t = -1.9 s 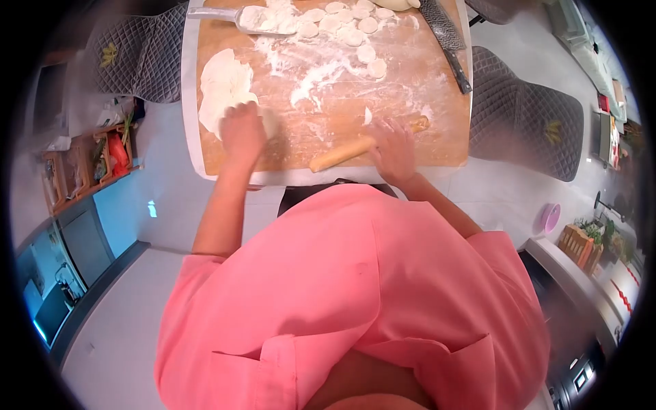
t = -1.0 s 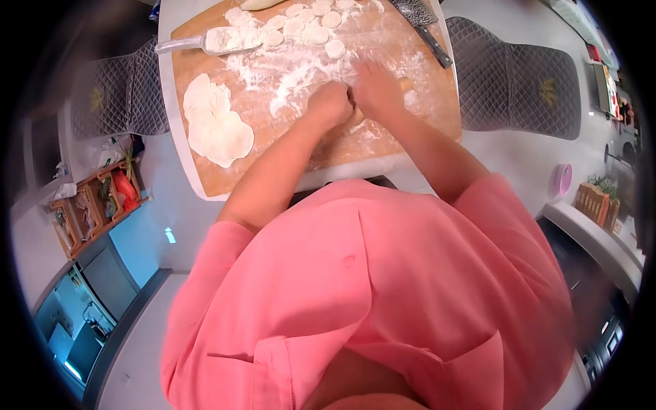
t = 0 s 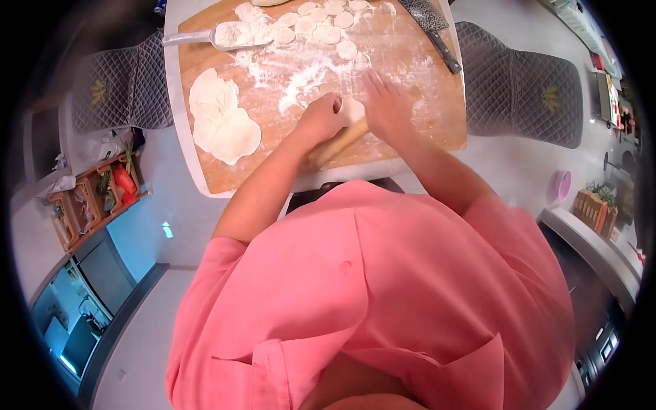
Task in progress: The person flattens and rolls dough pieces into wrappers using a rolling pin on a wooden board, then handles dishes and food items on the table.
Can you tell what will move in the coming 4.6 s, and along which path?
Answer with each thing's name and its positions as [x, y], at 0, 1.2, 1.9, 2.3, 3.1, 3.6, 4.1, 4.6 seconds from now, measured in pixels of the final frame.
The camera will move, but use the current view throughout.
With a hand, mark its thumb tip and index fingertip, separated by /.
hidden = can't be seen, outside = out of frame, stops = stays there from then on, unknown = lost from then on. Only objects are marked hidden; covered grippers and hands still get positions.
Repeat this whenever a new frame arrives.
wooden rolling pin: [366, 126] [359, 132] [350, 130] [345, 114] [360, 138] [379, 119] [380, 112] [375, 102]
round dough piece: [350, 112] [329, 123] [323, 118] [314, 110] [242, 134] stops
round dough piece: [346, 49] [346, 49] [346, 49] [346, 49] [346, 49] [372, 105] [367, 99] [358, 97]
left hand: [341, 111]/[338, 110] [316, 114]/[314, 112] [311, 106]/[310, 104] [306, 104]/[304, 105] [296, 98]/[291, 79] [372, 115]/[377, 101] [364, 99]/[361, 94] [354, 98]/[355, 91]
right hand: [368, 97]/[367, 73] [351, 108]/[350, 84] [343, 108]/[341, 82] [325, 92]/[328, 65] [360, 138]/[360, 121] [391, 96]/[385, 75] [386, 89]/[383, 64] [371, 72]/[371, 46]

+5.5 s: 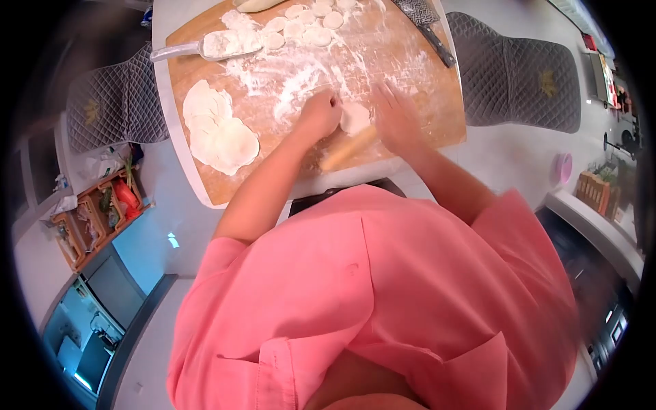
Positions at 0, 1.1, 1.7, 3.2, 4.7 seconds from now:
wooden rolling pin: [372, 133] [360, 107] [364, 133] [375, 116] [376, 95]
round dough piece: [354, 118] [337, 103] [311, 127] hidden [244, 145]
round dough piece: [322, 37] [322, 37] [322, 37] [351, 99] [356, 94]
left hand: [338, 107]/[337, 105] [331, 102]/[326, 97] [287, 123]/[286, 118] [341, 111]/[356, 94] [354, 92]/[348, 91]
right hand: [375, 102]/[374, 77] [350, 82]/[353, 59] [362, 127]/[360, 104] [379, 113]/[376, 97] [370, 72]/[369, 46]

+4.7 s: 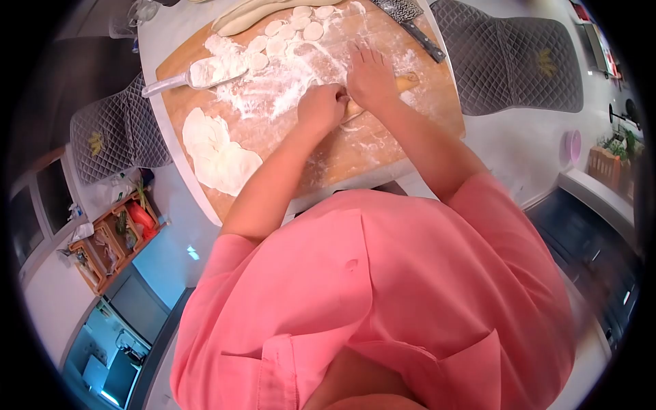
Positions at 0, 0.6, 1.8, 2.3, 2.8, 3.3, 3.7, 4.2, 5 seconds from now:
wooden rolling pin: [366, 102] [366, 132] [366, 137] [357, 121] [354, 116] [357, 129] [355, 128] [367, 137] [367, 134]
round dough piece: [346, 105] [345, 125] [339, 128] [333, 116] [328, 115] [330, 122] [326, 123] [293, 141] [247, 170]
round dough piece: [313, 31] [313, 31] [313, 31] [313, 31] [313, 31] [313, 31] [313, 31] [308, 32] [359, 119]
left hand: [344, 103]/[338, 102] [333, 117]/[330, 117] [324, 117]/[325, 113] [330, 119]/[327, 115] [325, 115]/[322, 113] [318, 116]/[317, 114] [316, 120]/[313, 118] [324, 49]/[314, 27] [356, 111]/[354, 109]
right hand: [358, 80]/[353, 54] [362, 106]/[356, 82] [359, 117]/[356, 93] [342, 98]/[342, 74] [335, 94]/[334, 69] [340, 106]/[337, 80] [331, 108]/[331, 83] [375, 121]/[370, 101] [376, 98]/[369, 73]

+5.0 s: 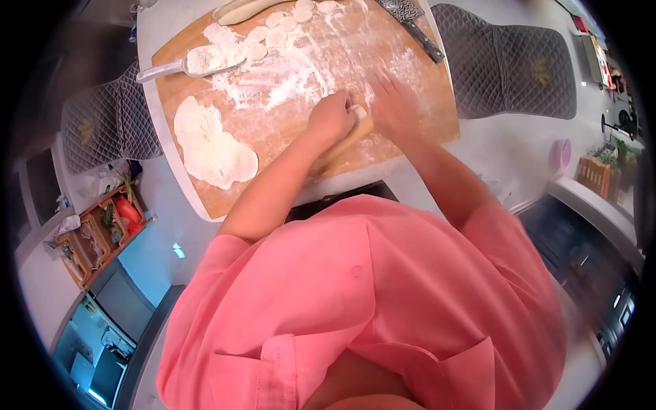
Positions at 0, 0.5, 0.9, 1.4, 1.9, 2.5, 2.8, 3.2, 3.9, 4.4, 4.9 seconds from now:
wooden rolling pin: [363, 129] [359, 111] [354, 111] [350, 112] [356, 136] [338, 111] [349, 136] [352, 145] [379, 127] [376, 130] [367, 119]
round dough piece: [356, 114] [352, 116] [347, 117] [332, 104] [329, 124] [318, 110] [317, 125] [272, 150] [242, 176] stops
round dough piece: hidden hidden hidden hidden [299, 15] [299, 15] [299, 15] [299, 15] [356, 127] [366, 122] [359, 113]
left hand: [353, 105]/[351, 103] [343, 103]/[341, 102] [334, 107]/[333, 102] [326, 101]/[322, 98] [316, 110]/[316, 107] [314, 109]/[313, 109] [303, 115]/[302, 116] [266, 147]/[262, 139] [368, 144]/[362, 112] [365, 111]/[360, 106] [354, 110]/[351, 108]
right hand: [374, 94]/[368, 69] [356, 80]/[353, 56] [350, 76]/[349, 54] [348, 79]/[346, 55] [354, 107]/[351, 83] [323, 84]/[323, 60] [342, 119]/[341, 94] [353, 144]/[349, 122] [387, 102]/[384, 83] [378, 101]/[375, 80] [367, 92]/[361, 67]

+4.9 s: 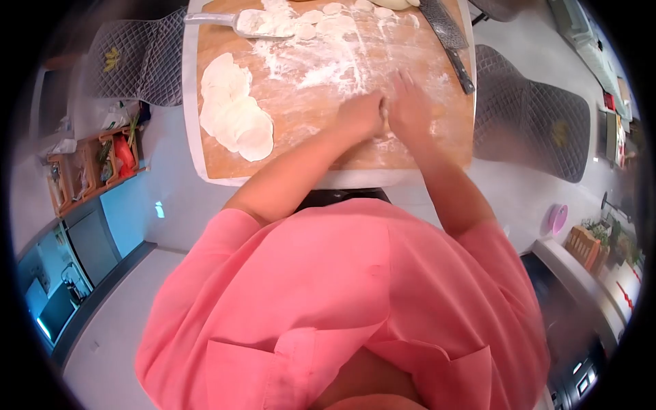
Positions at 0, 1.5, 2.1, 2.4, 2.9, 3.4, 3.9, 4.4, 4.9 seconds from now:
wooden rolling pin: [390, 125] [383, 135] [379, 112] [376, 125] [374, 125] [377, 148] [375, 143] [394, 139] [391, 125]
round dough piece: [384, 117] [363, 119] [356, 110] [350, 111] [345, 112] [252, 128] [250, 125] stops
round dough piece: [383, 12] [383, 12] [383, 12] [383, 12] [383, 12] [383, 12] [382, 13] [383, 118] [380, 114]
left hand: [380, 114]/[378, 111] [352, 112]/[351, 108] [349, 101]/[348, 99] [342, 111]/[339, 106] [334, 108]/[330, 106] [259, 123]/[257, 110] [394, 36]/[387, 14] [379, 135]/[386, 116] [376, 109]/[375, 108]
right hand: [397, 100]/[398, 77] [382, 109]/[387, 88] [369, 87]/[378, 65] [365, 106]/[369, 80] [364, 109]/[367, 85] [371, 159]/[372, 136] [371, 154]/[376, 131] [410, 101]/[416, 90] [392, 96]/[392, 78]

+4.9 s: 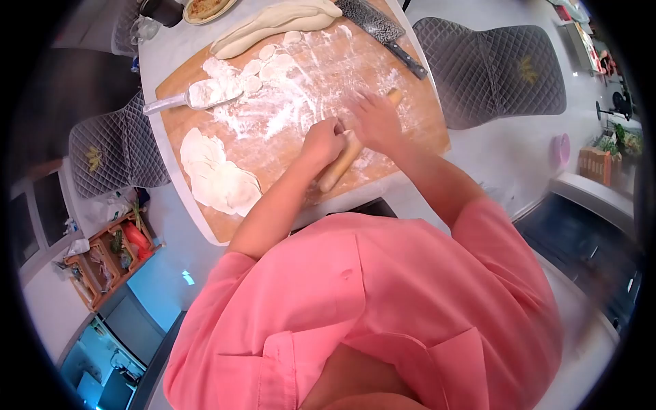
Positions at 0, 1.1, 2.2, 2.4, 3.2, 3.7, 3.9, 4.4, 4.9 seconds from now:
wooden rolling pin: [359, 140] [352, 137] [333, 126] [348, 142] [337, 141] [344, 146] [344, 148] [378, 142] [381, 83]
round dough piece: [345, 135] [332, 131] [313, 130] [315, 141] [306, 143] [243, 145] stops
left hand: [340, 132]/[340, 131] [324, 124]/[320, 127] [306, 131]/[305, 129] [302, 136]/[303, 138] [294, 137]/[291, 128] [235, 143]/[226, 135] [277, 138]/[256, 120] [321, 168]/[300, 146] [385, 120]/[374, 91]
right hand: [350, 114]/[344, 97] [344, 108]/[342, 85] [317, 102]/[317, 79] [333, 125]/[329, 102] [328, 130]/[323, 109] [344, 145]/[339, 127] [348, 154]/[340, 133] [391, 147]/[379, 129] [401, 105]/[403, 85]

